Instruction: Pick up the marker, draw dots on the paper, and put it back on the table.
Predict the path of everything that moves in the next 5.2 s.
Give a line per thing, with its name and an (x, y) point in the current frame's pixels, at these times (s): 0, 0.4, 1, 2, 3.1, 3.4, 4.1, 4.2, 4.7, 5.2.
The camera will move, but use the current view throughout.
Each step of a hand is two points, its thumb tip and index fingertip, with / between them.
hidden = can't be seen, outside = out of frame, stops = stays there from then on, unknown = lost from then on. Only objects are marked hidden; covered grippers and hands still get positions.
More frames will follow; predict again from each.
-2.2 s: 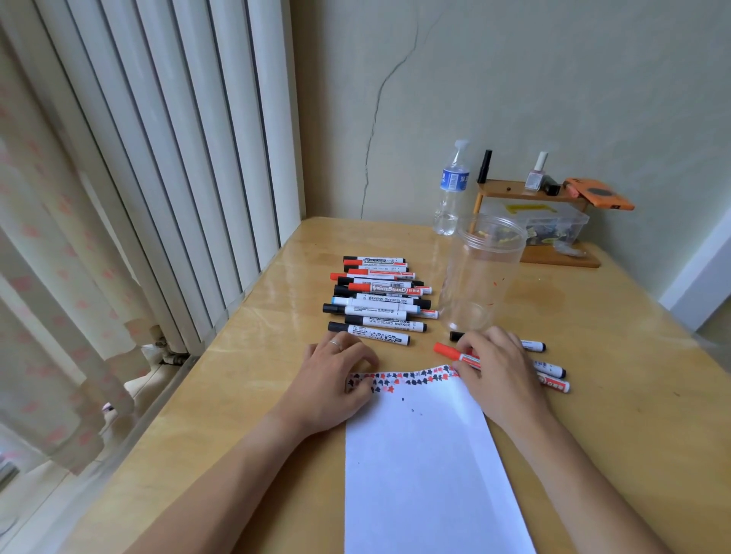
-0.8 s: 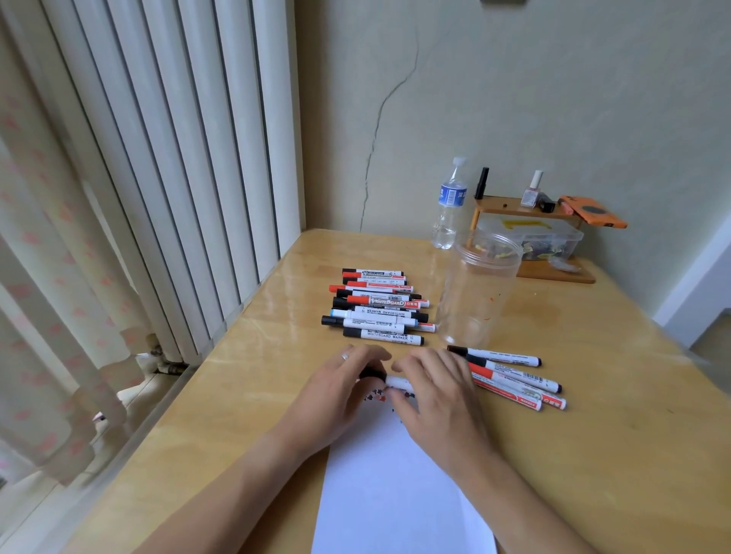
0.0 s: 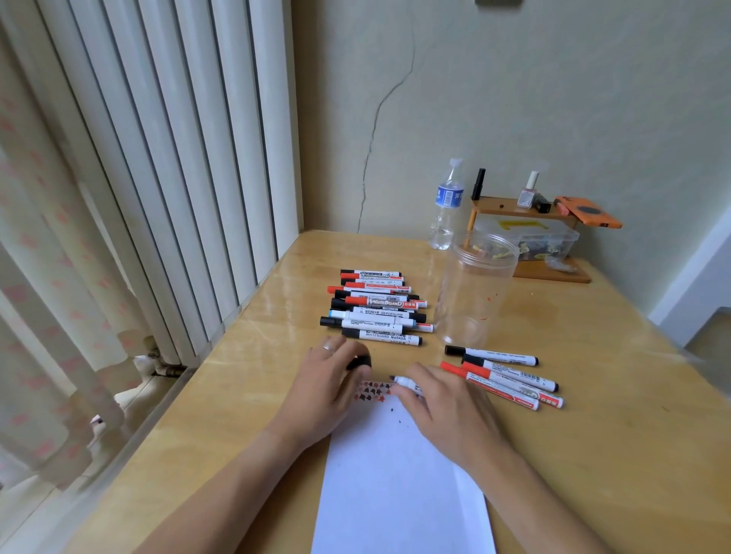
black whiteboard marker: (413, 387) (419, 375) (431, 376) (426, 373) (426, 377) (425, 377) (435, 372) (433, 373) (432, 370) (415, 371)
black marker cap: (360, 362) (358, 365) (367, 345) (367, 345) (367, 345) (367, 345) (372, 345) (372, 343) (371, 354) (372, 360)
left hand: (368, 362)/(367, 365) (358, 368)/(366, 348) (375, 400)/(376, 375) (382, 428)/(385, 371) (381, 426)/(386, 378) (381, 427)/(386, 378) (364, 358)/(373, 333) (363, 351)/(373, 335) (359, 353)/(372, 342) (368, 363)/(378, 357)
right hand: (396, 387)/(411, 391) (420, 377)/(414, 365) (426, 380)/(410, 376) (396, 374)/(409, 383) (400, 383)/(407, 388) (400, 386)/(408, 392) (404, 379)/(412, 385) (404, 376)/(410, 382) (409, 361)/(401, 356) (393, 371)/(405, 367)

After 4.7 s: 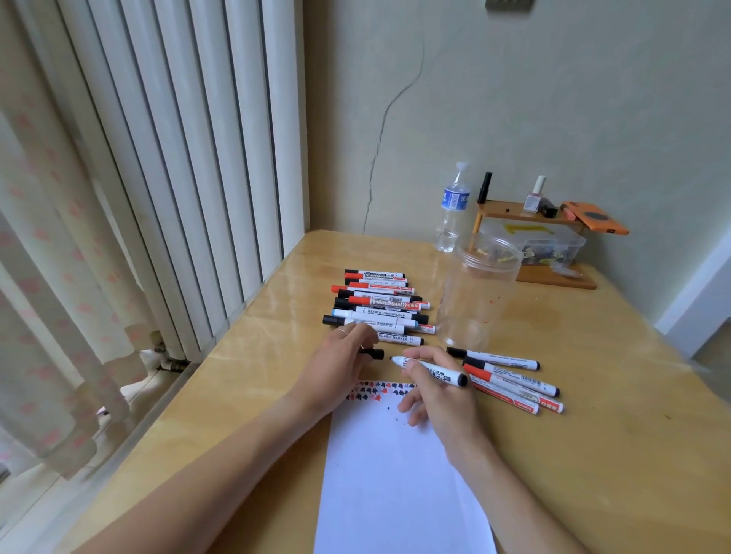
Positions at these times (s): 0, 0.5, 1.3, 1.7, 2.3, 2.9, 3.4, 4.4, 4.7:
black whiteboard marker: (432, 370) (415, 371) (413, 387) (411, 390) (477, 377) outside hidden hidden hidden
black marker cap: (372, 353) (372, 358) (379, 378) (380, 379) (448, 359) outside hidden hidden hidden
left hand: (361, 352)/(373, 341) (369, 362)/(379, 356) (381, 375)/(382, 377) (376, 379)/(381, 380) (415, 364)/(414, 351) outside outside (580, 454)/(588, 436) (383, 362)/(398, 350)
right hand: (410, 361)/(402, 356) (393, 370)/(405, 366) (402, 393)/(409, 385) (401, 381)/(410, 406) (467, 378)/(475, 381) outside outside (699, 433)/(693, 435) (459, 370)/(456, 375)

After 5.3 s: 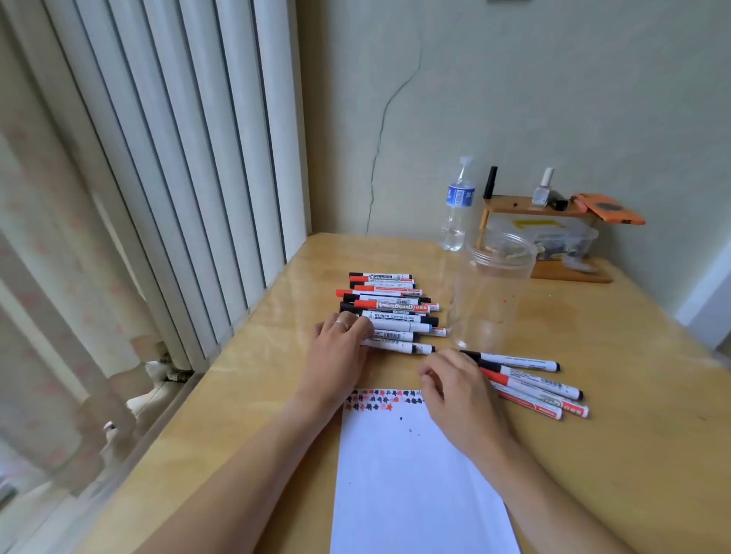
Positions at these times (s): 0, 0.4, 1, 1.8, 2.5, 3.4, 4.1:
black whiteboard marker: (386, 335) (388, 353) (393, 375) (401, 396) (419, 380) (448, 385) (446, 383)
black marker cap: hidden hidden (358, 372) (384, 390) (367, 365) (370, 352) (370, 352)
left hand: (358, 351)/(366, 337) (375, 351)/(377, 342) (366, 372)/(362, 370) (382, 384)/(378, 391) (367, 383)/(365, 377) (376, 433)/(387, 380) (374, 433)/(394, 396)
right hand: (431, 376)/(425, 380) (432, 378)/(425, 380) (414, 378)/(419, 377) (391, 399)/(408, 400) (434, 406)/(428, 385) (414, 374)/(416, 378) (409, 393)/(419, 399)

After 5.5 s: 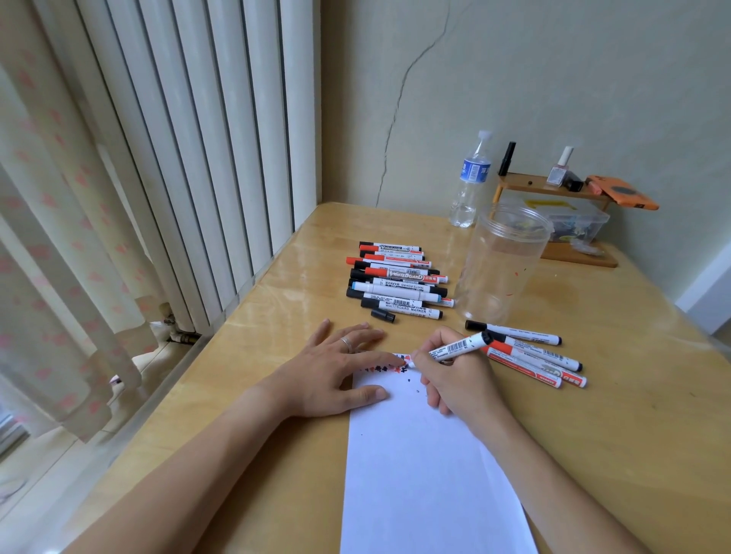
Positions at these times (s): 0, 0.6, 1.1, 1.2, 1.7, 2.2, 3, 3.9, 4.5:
black whiteboard marker: (455, 348) (458, 344) (449, 351) (451, 351) (442, 356) (441, 345) (423, 363) (476, 353) (471, 347)
black marker cap: (383, 315) (383, 315) (386, 322) (382, 324) (379, 335) (386, 339) (383, 346) (445, 336) (450, 338)
left hand: (383, 387)/(401, 356) (373, 350)/(387, 323) (376, 323)/(385, 315) (374, 323)/(383, 317) (371, 342)/(382, 333) (385, 340)/(397, 336) (394, 347)/(387, 352) (389, 359)/(395, 349) (373, 320)/(385, 307)
right hand: (417, 354)/(426, 362) (420, 350)/(426, 358) (421, 341)/(420, 334) (422, 341)/(422, 333) (410, 350)/(420, 348) (439, 325)/(441, 334) (408, 364)/(413, 356) (470, 357)/(475, 351) (474, 350)/(470, 344)

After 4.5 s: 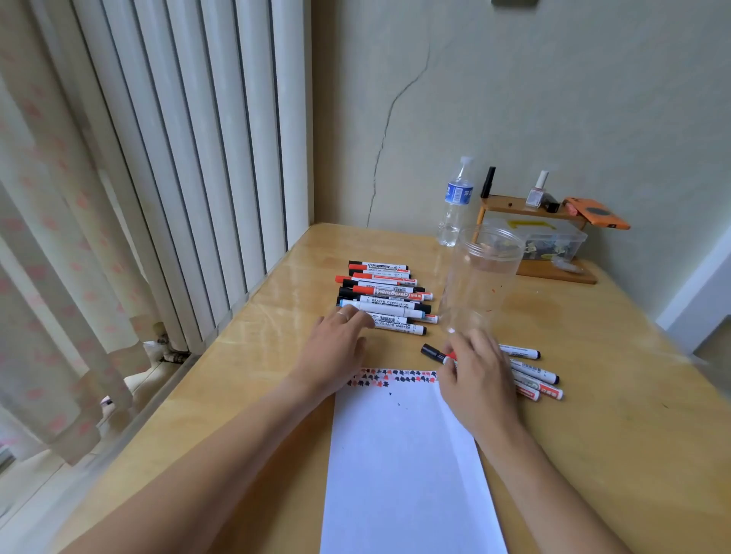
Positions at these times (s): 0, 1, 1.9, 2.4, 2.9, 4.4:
black whiteboard marker: (448, 361) (470, 377) stops
black whiteboard marker: (394, 326) (383, 361) (372, 369) (393, 371) (399, 368) (444, 372)
left hand: (358, 337)/(370, 324) (351, 357)/(360, 352) (375, 359)/(363, 374) (363, 349)/(360, 360) (354, 344)/(359, 332) (373, 394)/(386, 355)
right hand: (455, 364)/(451, 358) (392, 367)/(394, 357) (373, 376)/(386, 380) (386, 375)/(405, 380) (404, 376)/(409, 378) (402, 361)/(412, 369)

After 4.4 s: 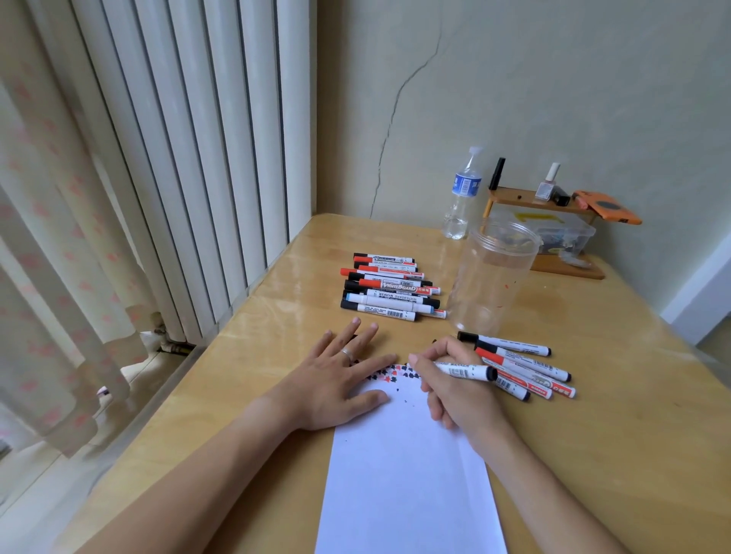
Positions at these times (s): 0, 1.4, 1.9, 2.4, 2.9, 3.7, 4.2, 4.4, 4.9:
black whiteboard marker: (457, 370) (446, 366) (448, 366) (448, 365) (456, 363) (424, 372) (410, 361) (407, 367) (405, 372)
left hand: (384, 391)/(396, 351) (383, 390)/(397, 361) (383, 391)/(398, 360) (383, 391)/(399, 360) (382, 383)/(393, 340) (358, 360)/(371, 351) (363, 360)/(370, 354) (373, 369)/(379, 358) (366, 372)/(383, 360)
right hand: (413, 357)/(423, 366) (405, 363)/(415, 376) (410, 362)/(417, 377) (409, 361)/(417, 375) (414, 360)/(423, 375) (396, 370)/(405, 365) (419, 356)/(420, 343) (404, 378)/(403, 365) (401, 377)/(403, 374)

